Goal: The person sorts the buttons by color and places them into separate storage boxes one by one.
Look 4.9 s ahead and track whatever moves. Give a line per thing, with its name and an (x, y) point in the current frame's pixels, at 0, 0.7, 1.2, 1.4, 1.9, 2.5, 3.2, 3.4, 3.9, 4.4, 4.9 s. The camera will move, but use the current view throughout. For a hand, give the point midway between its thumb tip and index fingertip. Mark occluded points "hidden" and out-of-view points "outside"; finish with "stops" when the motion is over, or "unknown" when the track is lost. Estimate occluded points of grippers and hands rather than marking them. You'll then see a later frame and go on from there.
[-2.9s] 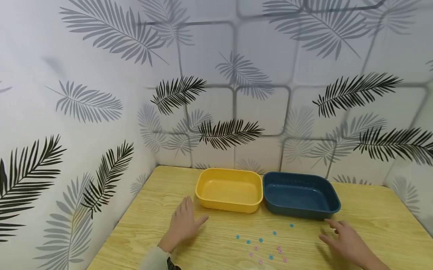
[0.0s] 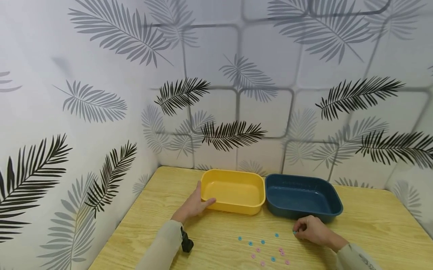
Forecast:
small blue button: (295, 232) (281, 226) (267, 206) (262, 202) (253, 197) (253, 193) (254, 192) (253, 192) (252, 201) stops
right hand: (289, 227) (276, 219) (262, 200) (258, 196) (250, 192) (250, 189) (251, 187) (251, 187) (250, 185) (251, 186) (258, 194)

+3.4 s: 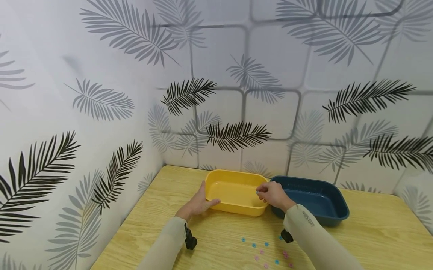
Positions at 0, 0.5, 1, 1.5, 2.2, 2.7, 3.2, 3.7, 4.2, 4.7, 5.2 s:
small blue button: (258, 194) (257, 203) stops
small blue button: (280, 238) (280, 238) (280, 238) (280, 238) (280, 238) (280, 238) (280, 238) (281, 238) (281, 238) (281, 229) (275, 221)
right hand: (255, 188) (255, 187) (256, 187) (262, 196) (274, 222) (277, 230) (276, 229) (275, 229) (277, 230) (276, 224) (270, 214)

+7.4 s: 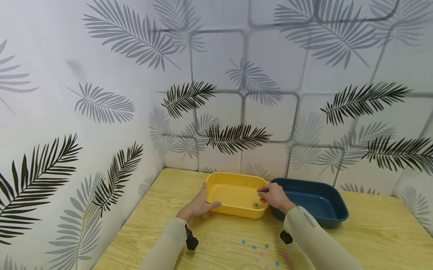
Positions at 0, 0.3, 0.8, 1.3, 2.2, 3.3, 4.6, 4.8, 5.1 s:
small blue button: (277, 264) (277, 264) (277, 264) (277, 264) (277, 264) (277, 263) (276, 259) (275, 254) (275, 248)
right hand: (256, 188) (256, 187) (257, 186) (257, 188) (272, 237) (272, 254) (272, 247) (272, 242) (271, 237)

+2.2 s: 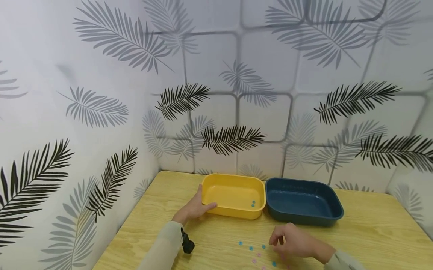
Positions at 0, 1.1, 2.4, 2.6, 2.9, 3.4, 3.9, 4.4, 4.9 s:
small blue button: (275, 263) (274, 263) (273, 259) (272, 254) (272, 248) (269, 232) (263, 218) (259, 205) (252, 202)
right hand: (268, 237) (268, 254) (269, 247) (268, 242) (268, 237) (265, 223) (259, 211) (255, 199) (249, 196)

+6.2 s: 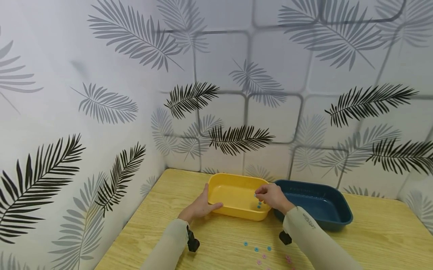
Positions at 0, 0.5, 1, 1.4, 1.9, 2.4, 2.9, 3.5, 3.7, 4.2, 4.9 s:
small blue button: (256, 196) (255, 194) (253, 206) stops
right hand: (254, 190) (253, 188) (254, 187) (258, 190) (263, 202) (268, 227) (267, 237) stops

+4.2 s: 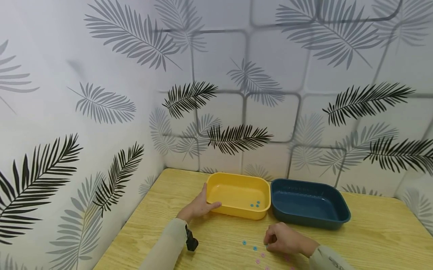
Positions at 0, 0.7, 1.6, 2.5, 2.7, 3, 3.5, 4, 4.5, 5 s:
small blue button: (267, 246) (266, 246) (265, 237) (266, 221) (264, 217) (263, 212) (261, 205) (259, 201) (258, 197) (258, 194)
right hand: (262, 237) (262, 237) (263, 229) (263, 213) (261, 210) (259, 206) (258, 200) (257, 196) (256, 192) (256, 189)

